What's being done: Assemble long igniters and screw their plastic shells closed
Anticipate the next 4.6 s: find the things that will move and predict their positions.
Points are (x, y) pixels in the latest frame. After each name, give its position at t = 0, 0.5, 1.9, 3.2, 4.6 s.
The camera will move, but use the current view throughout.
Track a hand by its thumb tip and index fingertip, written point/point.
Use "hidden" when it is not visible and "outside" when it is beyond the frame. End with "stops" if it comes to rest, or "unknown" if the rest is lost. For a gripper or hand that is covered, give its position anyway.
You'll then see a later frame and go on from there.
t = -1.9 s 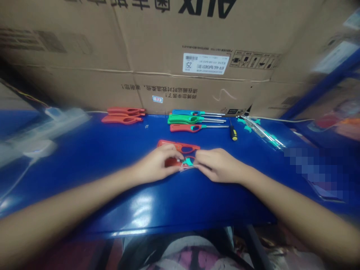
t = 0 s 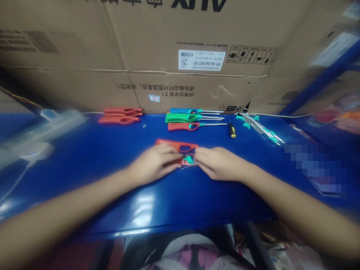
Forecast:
left hand: (180, 166)/(185, 158) (180, 165)/(185, 159) (179, 166)/(186, 159) (179, 167)/(187, 160) (179, 167)/(189, 165)

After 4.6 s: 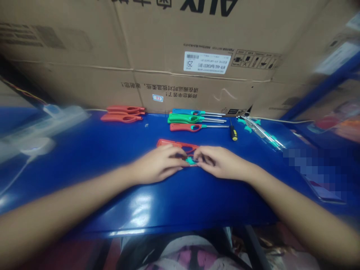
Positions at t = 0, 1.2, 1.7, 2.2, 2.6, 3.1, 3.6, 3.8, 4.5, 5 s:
small clear gas tank: hidden hidden hidden hidden (197, 151) (185, 162) (187, 157) (183, 155) (183, 159) (183, 160)
left hand: (181, 168)/(191, 166) (181, 168)/(188, 165) (179, 169)/(187, 166) (181, 170)/(190, 168) (186, 169)/(191, 149) (187, 169)/(190, 162) (185, 164)/(185, 160) (183, 160)/(181, 159) (184, 165)/(182, 161) (184, 165)/(183, 162)
right hand: (200, 164)/(195, 162) (204, 150)/(203, 152) (247, 137)/(249, 128) unknown

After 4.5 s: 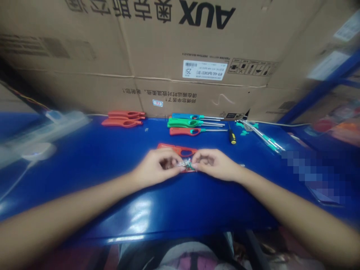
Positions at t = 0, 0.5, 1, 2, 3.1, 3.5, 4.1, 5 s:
small clear gas tank: (182, 164) (182, 164) (182, 165) (180, 164) (180, 162) (179, 163) (179, 163) (174, 168)
left hand: (183, 169)/(182, 165) (183, 169)/(182, 166) (183, 170)/(183, 166) (185, 168)/(185, 165) (184, 166)/(186, 161) (183, 166)/(186, 161) (183, 166)/(186, 162) (176, 171)/(177, 168)
right hand: (191, 168)/(193, 166) (192, 164)/(194, 164) (192, 165)/(193, 165) (189, 164)/(191, 165) (189, 161)/(195, 163) (189, 161)/(193, 164) (191, 159)/(192, 163) (199, 171)/(198, 167)

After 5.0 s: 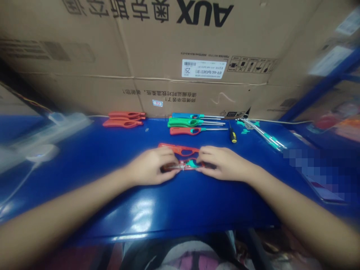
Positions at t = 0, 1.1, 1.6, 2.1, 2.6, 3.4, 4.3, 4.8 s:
red plastic shell half: (178, 149) (178, 149) (178, 149) (178, 149) (178, 149) (180, 149) (182, 150) (181, 159)
left hand: (176, 170)/(178, 168) (177, 168)/(181, 167) (177, 168)/(180, 169) (181, 177)/(191, 169) (181, 177)/(191, 169) (173, 156)/(180, 152) (172, 154)/(178, 144) (174, 168)/(176, 160)
right hand: (199, 170)/(199, 166) (199, 166)/(198, 168) (196, 166)/(199, 169) (199, 167)/(198, 169) (202, 162)/(197, 164) (200, 164)/(196, 155) (199, 148)/(200, 151) (194, 165)/(191, 155)

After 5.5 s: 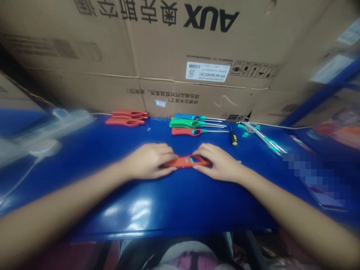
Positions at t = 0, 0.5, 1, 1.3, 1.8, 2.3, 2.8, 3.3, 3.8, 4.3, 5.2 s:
red igniter body with metal nozzle: (190, 164) (190, 163) (190, 161) (190, 158) (191, 162) (188, 166) (189, 159) (190, 158) (188, 152) (190, 159) (188, 156)
red plastic shell half: (182, 160) (182, 159) (183, 159) (183, 157) (184, 159) (182, 165) (182, 159) (183, 157) (181, 152) (181, 159) (180, 157)
left hand: (175, 168)/(177, 161) (172, 167)/(177, 160) (177, 166)/(178, 164) (176, 164)/(176, 162) (180, 169)/(183, 156) (182, 174)/(183, 167) (179, 167)/(181, 162) (180, 166)/(182, 159) (177, 160)/(180, 154) (181, 165)/(181, 163) (179, 159)/(173, 168)
right hand: (195, 168)/(192, 158) (197, 165)/(193, 157) (198, 162)/(199, 161) (199, 160)/(201, 157) (201, 155)/(201, 161) (192, 169)/(193, 166) (200, 161)/(202, 158) (199, 159)/(202, 156) (216, 147)/(216, 148) (201, 161)/(201, 160) (207, 159)/(200, 158)

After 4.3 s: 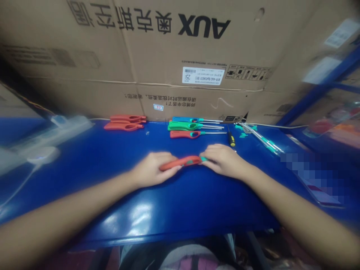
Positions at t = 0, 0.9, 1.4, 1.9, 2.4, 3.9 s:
red igniter body with metal nozzle: (188, 161) (186, 159) (188, 160) (189, 163) (188, 165) (198, 164)
red plastic shell half: (180, 161) (178, 160) (181, 160) (181, 163) (180, 164) (189, 162)
left hand: (180, 168)/(180, 166) (178, 162)/(172, 171) (177, 169)/(179, 160) (177, 171)/(179, 161) (176, 173)/(179, 163) (178, 168)/(181, 158)
right hand: (200, 163)/(200, 162) (206, 161)/(199, 160) (206, 158)/(200, 155) (203, 161)/(202, 162) (201, 163)/(200, 161) (230, 138)/(229, 132)

